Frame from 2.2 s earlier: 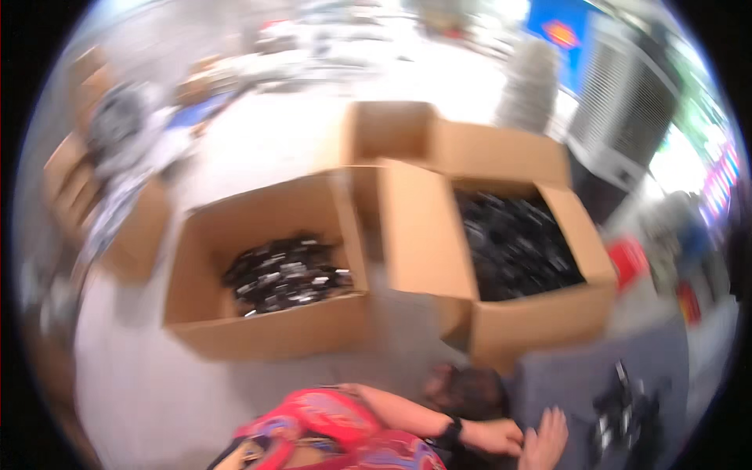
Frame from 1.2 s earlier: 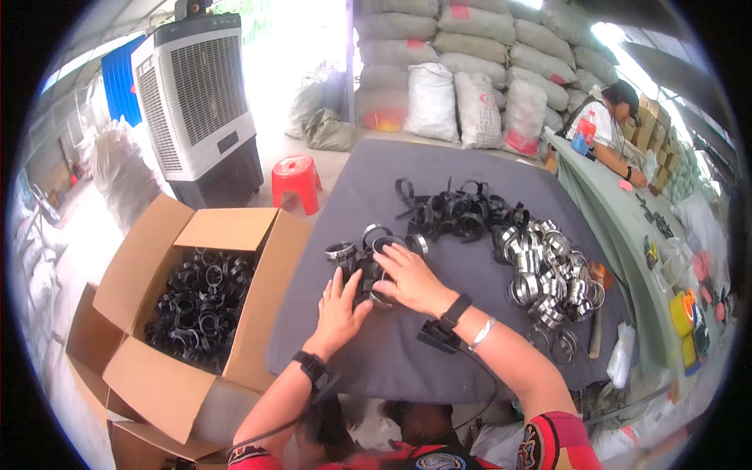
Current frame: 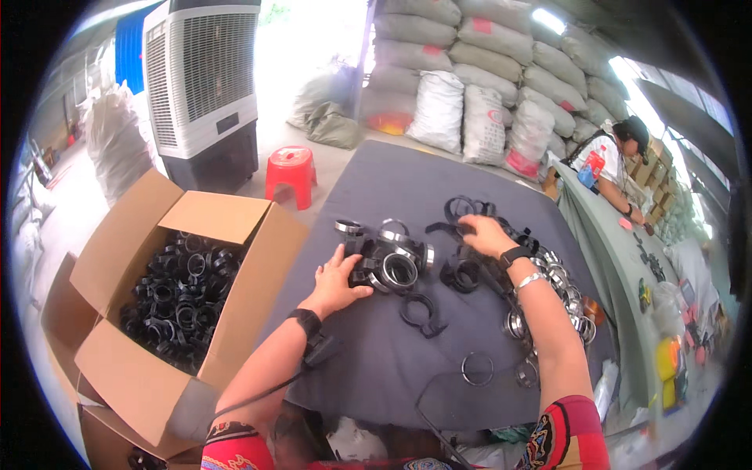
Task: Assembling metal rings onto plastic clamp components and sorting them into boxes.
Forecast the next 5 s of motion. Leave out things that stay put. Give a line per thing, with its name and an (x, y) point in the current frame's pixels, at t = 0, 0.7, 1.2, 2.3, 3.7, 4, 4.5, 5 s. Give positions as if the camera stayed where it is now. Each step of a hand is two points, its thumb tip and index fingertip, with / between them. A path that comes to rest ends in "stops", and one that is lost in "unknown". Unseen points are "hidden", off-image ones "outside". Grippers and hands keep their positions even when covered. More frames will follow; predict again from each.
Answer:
black plastic clamp: (462, 219) (421, 363) (363, 381) (369, 391) (351, 406) (345, 413) (372, 321) (373, 308)
metal ring: (477, 368) (477, 368) (477, 358) (396, 402) hidden hidden (376, 317) (377, 305)
black plastic clamp: (419, 313) (419, 313) (419, 313) (419, 313) (419, 313) (419, 313) (422, 306) (401, 352)
left hand: (367, 292)/(359, 259) (416, 400)/(428, 404) (331, 387)/(325, 375) (350, 410)/(352, 418) (352, 413)/(355, 421) (349, 417)/(348, 426) (357, 336)/(353, 349) (407, 379)/(418, 386)
right hand: (466, 240)/(462, 221) (420, 387)/(412, 375) (464, 367)/(470, 363) (413, 411)/(383, 388) (339, 397)/(342, 365) (337, 394)/(338, 364) (435, 329)/(435, 323) (417, 387)/(412, 380)

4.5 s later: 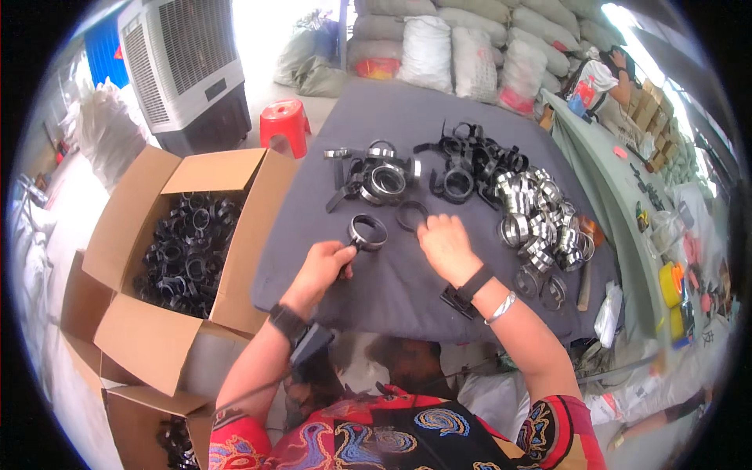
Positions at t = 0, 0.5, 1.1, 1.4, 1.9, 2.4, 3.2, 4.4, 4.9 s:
black plastic clamp: (365, 235) (363, 218) stops
black plastic clamp: (412, 216) (393, 256) (372, 292) (377, 290) (355, 289) (341, 302) (346, 309) (345, 304) (408, 224)
metal ring: hidden (533, 281) (503, 281) (407, 304) (379, 322) (425, 288) (344, 306) (362, 299) (409, 222)
metal ring: hidden hidden hidden (414, 298) (478, 268) stops
left hand: (352, 249)/(349, 264) (401, 284)/(414, 293) (373, 321)/(372, 329) (401, 310)/(399, 310) (352, 309)/(359, 327) (324, 325)/(331, 340) (339, 327)/(343, 342) (312, 304)/(326, 302) (353, 290)/(352, 287)
right hand: (427, 239)/(427, 233) (412, 292)/(407, 286) (502, 291)/(507, 292) (419, 320)/(422, 324) (426, 291)/(429, 281) (416, 307)/(426, 296) (366, 322)/(335, 296) (359, 304)/(351, 278) (420, 183)/(427, 167)

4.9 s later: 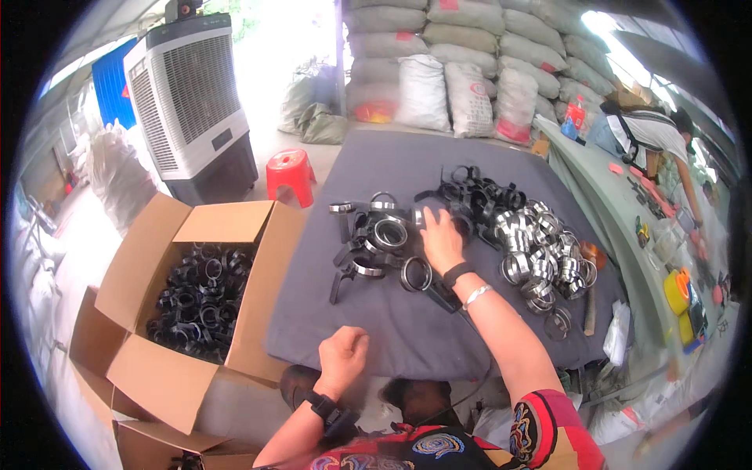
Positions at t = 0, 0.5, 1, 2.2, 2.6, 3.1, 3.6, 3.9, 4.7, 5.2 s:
metal ring: (482, 310) (482, 310) (482, 310) (466, 326) (451, 334) (441, 350) (446, 337) (443, 345) (356, 353) (360, 347)
black plastic clamp: (458, 226) (449, 238) (385, 339) (358, 356) stops
left hand: (364, 338)/(363, 336) (364, 336)/(364, 334) (371, 357)/(377, 363) (339, 380)/(341, 391) (339, 379)/(342, 391) (342, 379)/(346, 391) (352, 379)/(356, 390) (350, 378)/(355, 391) (356, 378)/(359, 391) (351, 384)/(357, 394)
right hand: (424, 232)/(430, 216) (469, 243)/(470, 236) (437, 333)/(447, 316) (472, 332)/(481, 305) (462, 350)/(450, 312) (439, 375)/(453, 317) (440, 348)/(456, 320) (458, 356)/(432, 332) (376, 366)/(343, 344) (331, 361)/(327, 332)

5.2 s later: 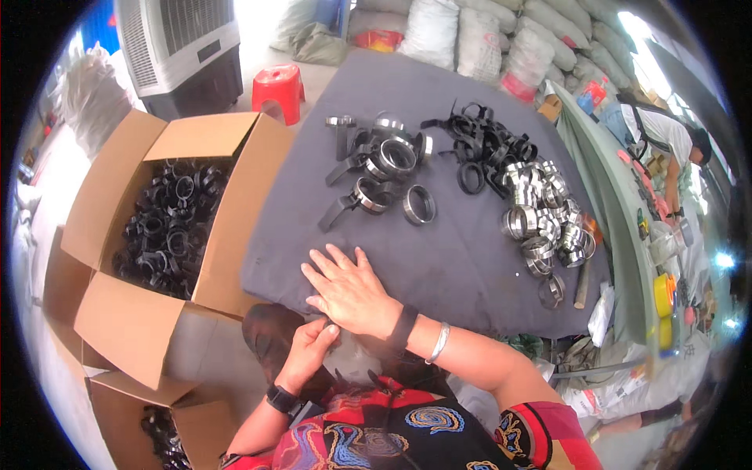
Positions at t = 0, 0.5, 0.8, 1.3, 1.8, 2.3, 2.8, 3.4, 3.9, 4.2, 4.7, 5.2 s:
metal ring: (353, 288) (358, 281) (399, 176) (407, 190) stops
black plastic clamp: (348, 293) (347, 287) (397, 180) (405, 194) stops
black plastic clamp: (471, 177) (471, 177) (471, 177) (469, 174) (427, 293) (389, 302) (367, 294) (367, 295) (369, 296) (369, 297) stops
metal ring: hidden (555, 293) (555, 293) (555, 293) (555, 293) (548, 288) (462, 291) (443, 293) (389, 306) (384, 311) (377, 309) (371, 301)
left hand: (334, 329)/(340, 339) (314, 292)/(318, 285) (349, 265)/(347, 263) (350, 270)/(348, 269) (373, 285)/(366, 279) (360, 320)/(357, 335) (340, 318)/(342, 331) (344, 320)/(344, 333) (348, 320)/(350, 334) stops
right hand: (313, 301)/(310, 266) (365, 291)/(351, 258) (381, 191)/(390, 161) (459, 185)/(464, 180) (430, 315)/(426, 300) (548, 290)/(554, 287) (473, 283)/(467, 276) (451, 305)/(439, 273) (408, 309)/(385, 285) (404, 318)/(383, 301) (396, 311)/(368, 273) (393, 314)/(352, 292)

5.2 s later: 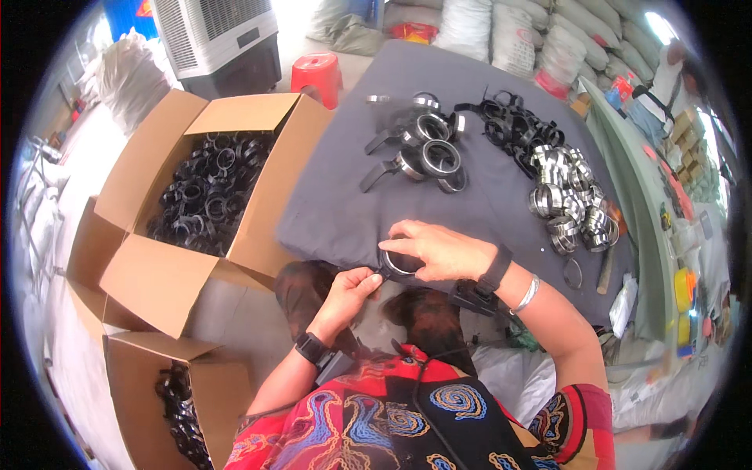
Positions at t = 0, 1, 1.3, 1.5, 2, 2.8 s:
black plastic clamp: (396, 260) (389, 261) (387, 261) (386, 261) (450, 128) (447, 127)
metal ring: (402, 255) (394, 256) (392, 257) (391, 257) (455, 125) (452, 125)
left hand: (378, 276)/(379, 291) (387, 280)/(391, 288) (375, 282)/(379, 290) (367, 268)/(372, 278) (383, 221)/(379, 220) (384, 226)/(381, 225)
right hand: (421, 269)/(384, 244) (373, 259)/(369, 228) (368, 255)/(365, 223) (381, 268)/(368, 232) (435, 133)/(448, 114) (512, 127)/(511, 124)

